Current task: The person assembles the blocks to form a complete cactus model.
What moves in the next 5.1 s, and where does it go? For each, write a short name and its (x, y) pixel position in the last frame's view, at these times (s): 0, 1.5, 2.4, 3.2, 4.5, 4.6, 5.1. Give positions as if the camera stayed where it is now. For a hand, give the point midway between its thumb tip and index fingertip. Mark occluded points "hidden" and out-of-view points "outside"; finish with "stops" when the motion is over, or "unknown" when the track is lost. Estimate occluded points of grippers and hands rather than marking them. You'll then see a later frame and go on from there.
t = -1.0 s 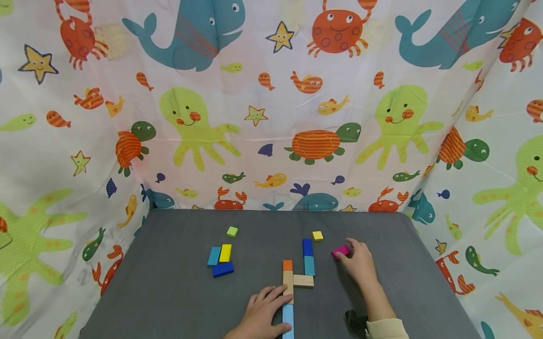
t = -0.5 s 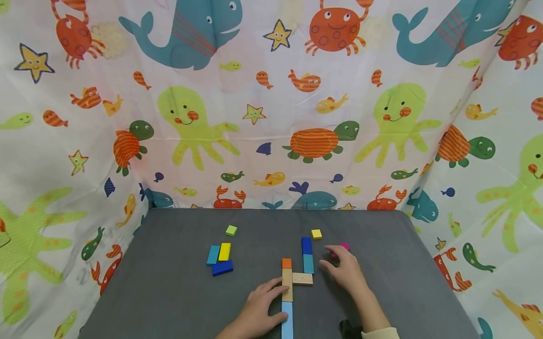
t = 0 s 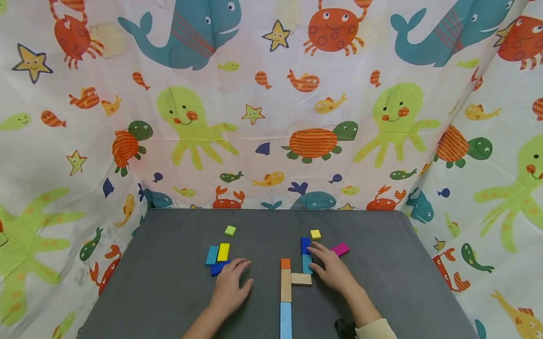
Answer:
dark blue rectangular block: (219, 268) (235, 271) (266, 247) (283, 244) (286, 249) stops
left hand: (255, 270) (239, 270) (269, 244) (286, 242) (288, 245) (288, 245) (287, 252)

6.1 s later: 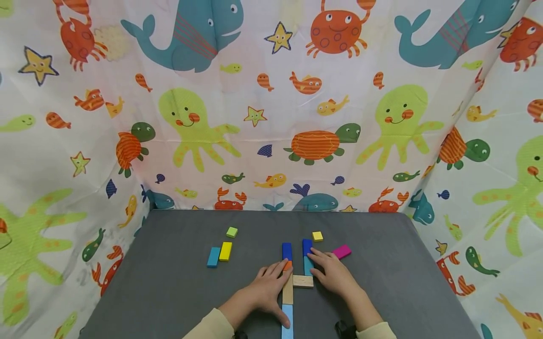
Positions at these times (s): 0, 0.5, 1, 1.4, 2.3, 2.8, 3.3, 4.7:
magenta rectangular block: (342, 251) (342, 251) (339, 254) (340, 252) (337, 245) (320, 235) (308, 230) (286, 234)
right hand: (310, 260) (317, 253) (333, 247) (342, 251) (339, 243) (322, 234) (308, 228) (287, 232)

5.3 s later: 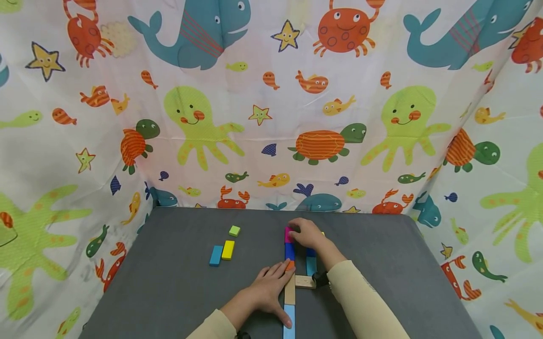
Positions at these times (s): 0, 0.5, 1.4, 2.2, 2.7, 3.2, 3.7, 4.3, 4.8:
small yellow square block: (323, 234) (322, 235) (320, 237) (312, 225) (301, 222) (292, 222) stops
right hand: (291, 228) (308, 225) (322, 236) (314, 225) (303, 222) (294, 221) (292, 223) (294, 220) (302, 229)

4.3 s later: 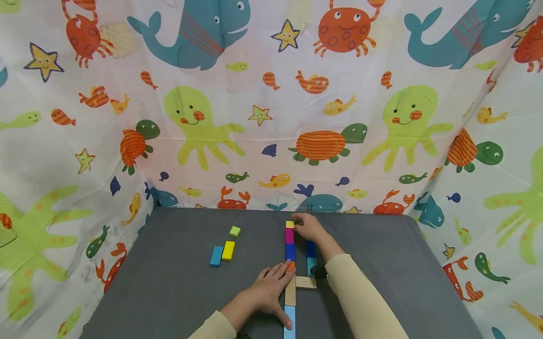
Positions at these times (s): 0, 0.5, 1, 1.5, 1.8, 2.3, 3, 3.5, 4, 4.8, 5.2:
teal rectangular block: (216, 255) (216, 255) (216, 255) (216, 255) (216, 255) (216, 255) (217, 253) (216, 248) (250, 244) (275, 255) (280, 256)
right hand: (295, 221) (302, 229) (307, 249) (309, 260) stops

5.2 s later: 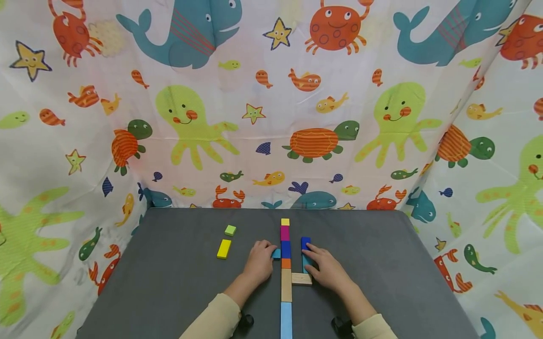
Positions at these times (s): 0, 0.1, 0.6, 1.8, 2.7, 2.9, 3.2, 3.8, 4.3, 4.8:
yellow rectangular block: (224, 249) (224, 249) (224, 249) (227, 247) (261, 236) (263, 237) (263, 240) stops
left hand: (277, 251) (277, 251) (279, 251) (227, 246) (263, 235) (265, 236) (265, 238) (266, 240) (259, 234) (234, 228)

